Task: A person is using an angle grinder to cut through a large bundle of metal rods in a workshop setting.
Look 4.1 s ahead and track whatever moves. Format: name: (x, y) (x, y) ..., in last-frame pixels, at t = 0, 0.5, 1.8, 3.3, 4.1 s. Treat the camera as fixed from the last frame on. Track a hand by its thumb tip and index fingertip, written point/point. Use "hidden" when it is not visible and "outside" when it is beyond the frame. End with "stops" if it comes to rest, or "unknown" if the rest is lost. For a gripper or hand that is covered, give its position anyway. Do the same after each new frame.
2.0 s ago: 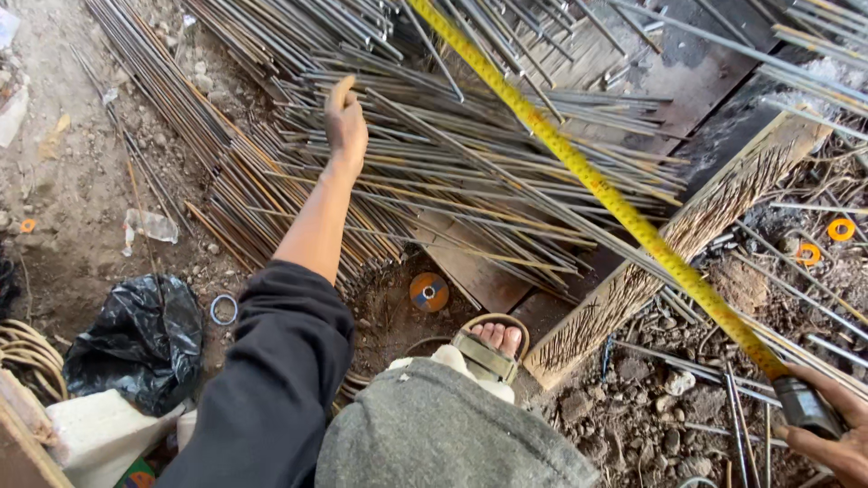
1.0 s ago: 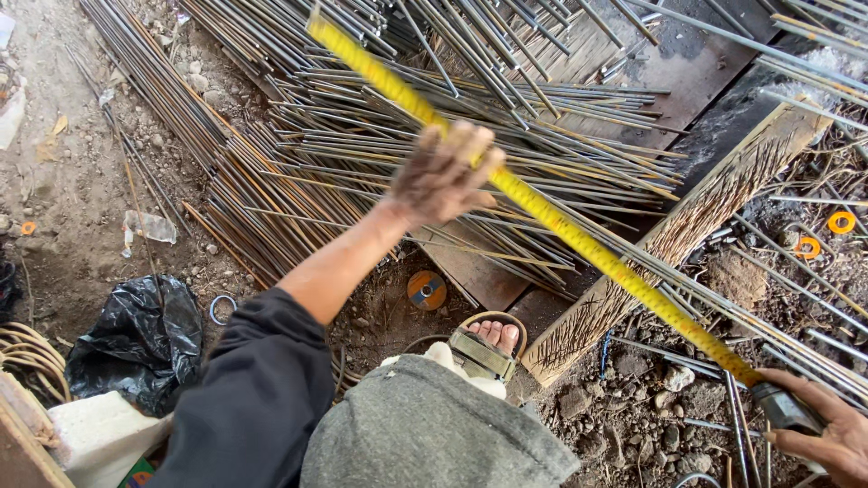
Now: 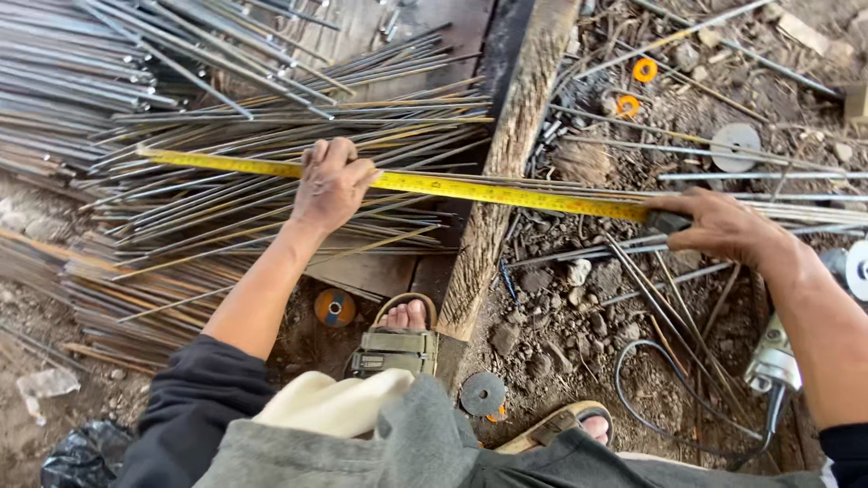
yellow tape measure: (667, 218) (671, 218) (598, 325) (610, 318) (607, 318)
bundle of long metal rods: (509, 183) (540, 185) (472, 180) (461, 180) (464, 181)
left hand: (379, 179)/(367, 179) (379, 176)/(372, 178) (408, 158)/(384, 166) (227, 175)/(244, 174) (221, 170)/(236, 173)
right hand: (673, 248)/(640, 209) (661, 250)/(642, 206) (612, 353)/(577, 317) (619, 343)/(590, 304) (612, 341)/(587, 303)

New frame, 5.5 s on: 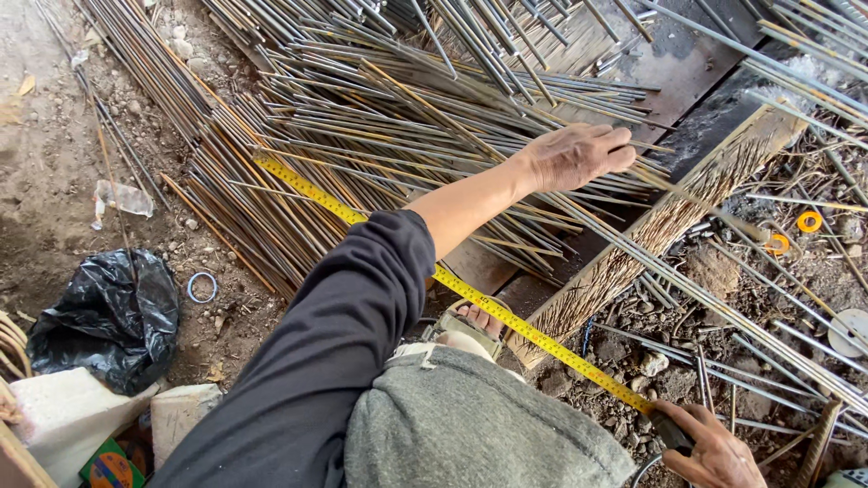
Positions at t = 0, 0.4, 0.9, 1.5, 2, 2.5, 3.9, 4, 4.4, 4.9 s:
yellow tape measure: (670, 430) (669, 429) (672, 430) (723, 413) (731, 380) (712, 380) (784, 360) (784, 359) (781, 356) (734, 315)
bundle of long metal rods: (617, 240) (614, 229) (614, 232) (657, 264) (635, 253) (609, 234) (661, 269) (661, 269) (657, 263) (625, 230)
left hand: (610, 152)/(611, 168) (553, 182)/(550, 194) (556, 189)/(553, 197) (543, 190)/(558, 199) (545, 209)/(548, 201) (554, 205)/(543, 204) (547, 212)/(534, 203) (547, 211)/(533, 202) (547, 204)/(532, 195) (516, 163)/(494, 158)
right hand: (669, 455)/(655, 407) (670, 454)/(653, 404) (673, 457)/(657, 406) (711, 441)/(701, 390) (724, 411)/(715, 359) (703, 402)/(701, 355) (755, 379)/(752, 336) (758, 379)/(751, 335) (757, 375)/(750, 331) (719, 340)/(710, 293)

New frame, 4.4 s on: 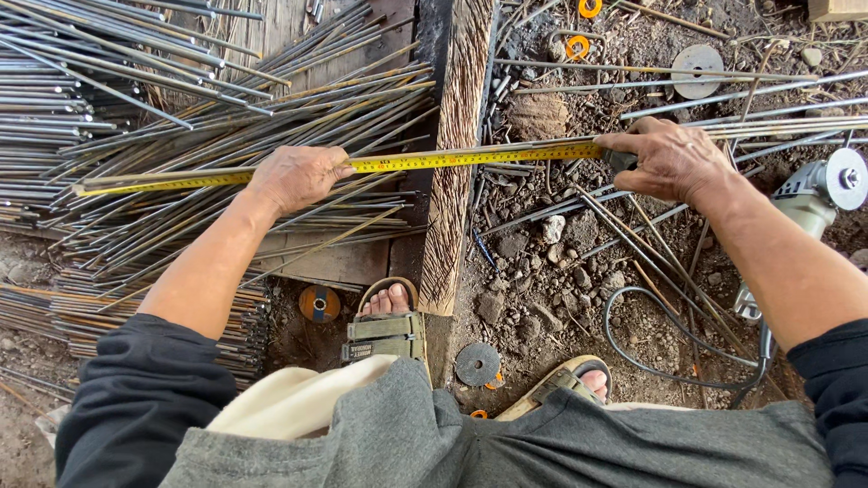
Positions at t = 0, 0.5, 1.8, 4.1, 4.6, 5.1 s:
yellow tape measure: (620, 155) (556, 150) (541, 157) hidden hidden hidden
bundle of long metal rods: (481, 149) (434, 143) (408, 152) (414, 152) (391, 154) (377, 157)
left hand: (350, 175)/(334, 177) (289, 166)/(274, 174) (295, 175)/(279, 178) (290, 164)/(299, 159) (305, 158)/(313, 162) (299, 164)/(300, 172)
right hand: (620, 182)/(596, 146) (565, 180)/(536, 142) (560, 189)/(539, 149) unknown

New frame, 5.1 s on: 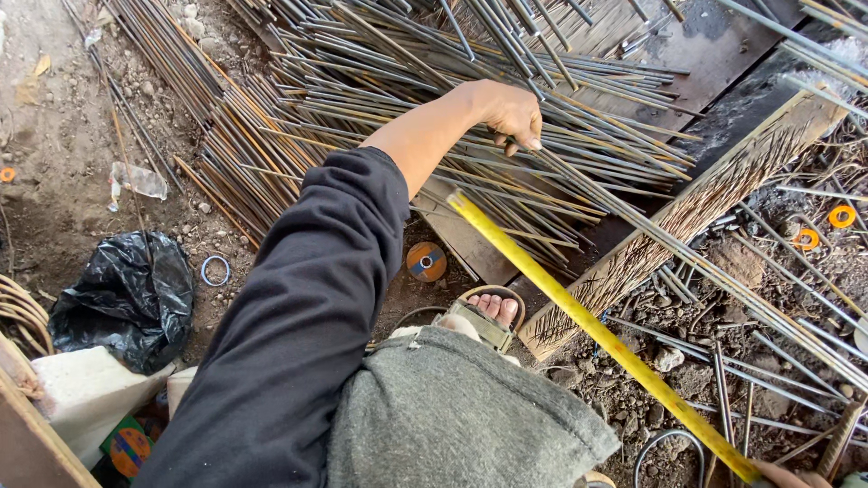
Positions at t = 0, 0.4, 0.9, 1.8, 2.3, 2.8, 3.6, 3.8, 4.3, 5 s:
yellow tape measure: hidden (632, 308) (620, 267) (865, 335) outside outside outside outside stops
bundle of long metal rods: (604, 198) (604, 198) (615, 205) (655, 220) (675, 230) (678, 237) (692, 249) (707, 259) (696, 247) (742, 274)
left hand: (537, 154)/(527, 158) (537, 156)/(520, 160) (539, 157)/(520, 162) (540, 156)/(516, 163) (540, 155)/(518, 162) (539, 152)/(521, 157) (539, 153)/(515, 160) (546, 156)/(520, 163) (539, 153)/(528, 150) (548, 113)/(542, 101)

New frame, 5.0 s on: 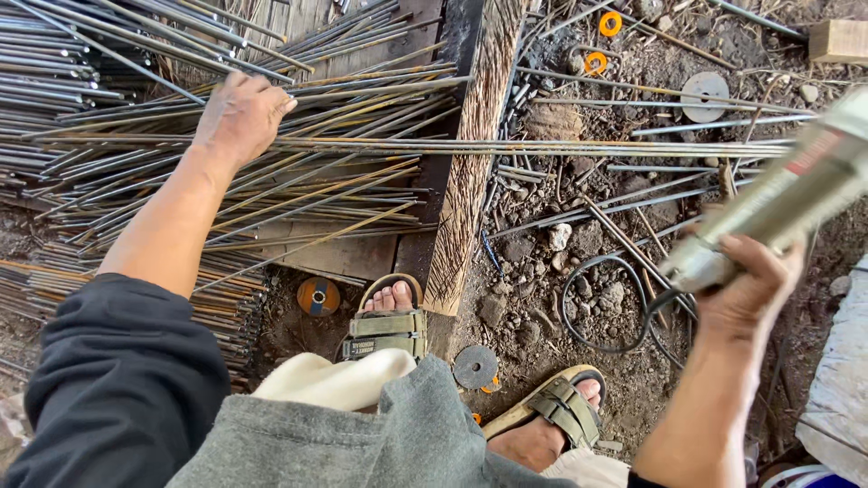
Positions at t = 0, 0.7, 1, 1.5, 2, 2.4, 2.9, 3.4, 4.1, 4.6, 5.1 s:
pale green angle grinder: (787, 192) (477, 164) (467, 181) (470, 175) (473, 176) (473, 177) (474, 180) (476, 184) stops
bundle of long metal rods: (468, 146) (468, 146) (468, 146) (506, 149) (507, 149) (508, 149) (511, 148) (515, 150) (522, 150) stops
left hand: (296, 114)/(287, 106) (450, 266)/(461, 274) (436, 261)/(420, 258) (394, 160)/(365, 155) stops
right hand: (720, 251)/(765, 195) (432, 221)/(493, 183) (433, 238)/(486, 196) (435, 234)/(487, 196) (437, 239)/(487, 200) (439, 242)/(490, 201) (443, 243)/(487, 203) (445, 246)/(484, 205) (449, 250)/(488, 209) stops

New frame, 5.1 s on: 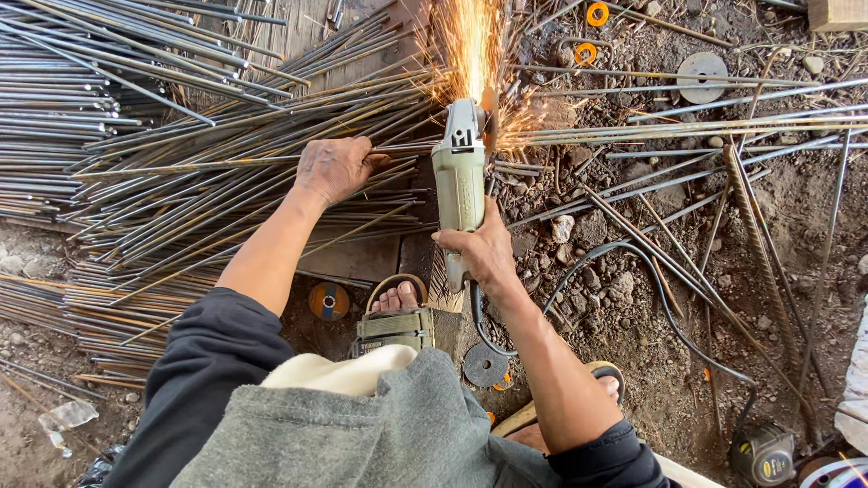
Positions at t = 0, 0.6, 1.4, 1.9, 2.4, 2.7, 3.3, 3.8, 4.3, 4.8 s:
pale green angle grinder: (461, 180) (459, 181) (462, 182) (461, 186) (464, 185) (510, 177) (625, 145) (635, 147) (623, 159) (731, 171)
bundle of long metal rods: (502, 140) (497, 141) (502, 139) (505, 140) (671, 128) stops
bunch of short metal rods: hidden hidden hidden hidden (277, 173) (281, 162) (288, 110) hidden hidden hidden
single short metal rod: hidden hidden hidden hidden hidden hidden hidden (354, 168) (498, 244) (492, 214)
left hand: (386, 162)/(362, 163) (388, 164)/(363, 166) (390, 162)/(363, 168) (390, 167)/(363, 172) (388, 168)/(362, 175) (373, 158)/(348, 160) (372, 94)/(352, 93) (452, 168)/(435, 172) (553, 269)/(539, 245) (503, 235)/(510, 231)
right hand: (436, 245)/(473, 206) (440, 245)/(474, 208) (439, 246)/(476, 206) (438, 248)/(478, 207) (437, 249)/(474, 210) (470, 245)/(511, 202) (569, 211)/(606, 163) (577, 191)/(605, 162) (581, 193)/(591, 178) (662, 207)/(724, 193)

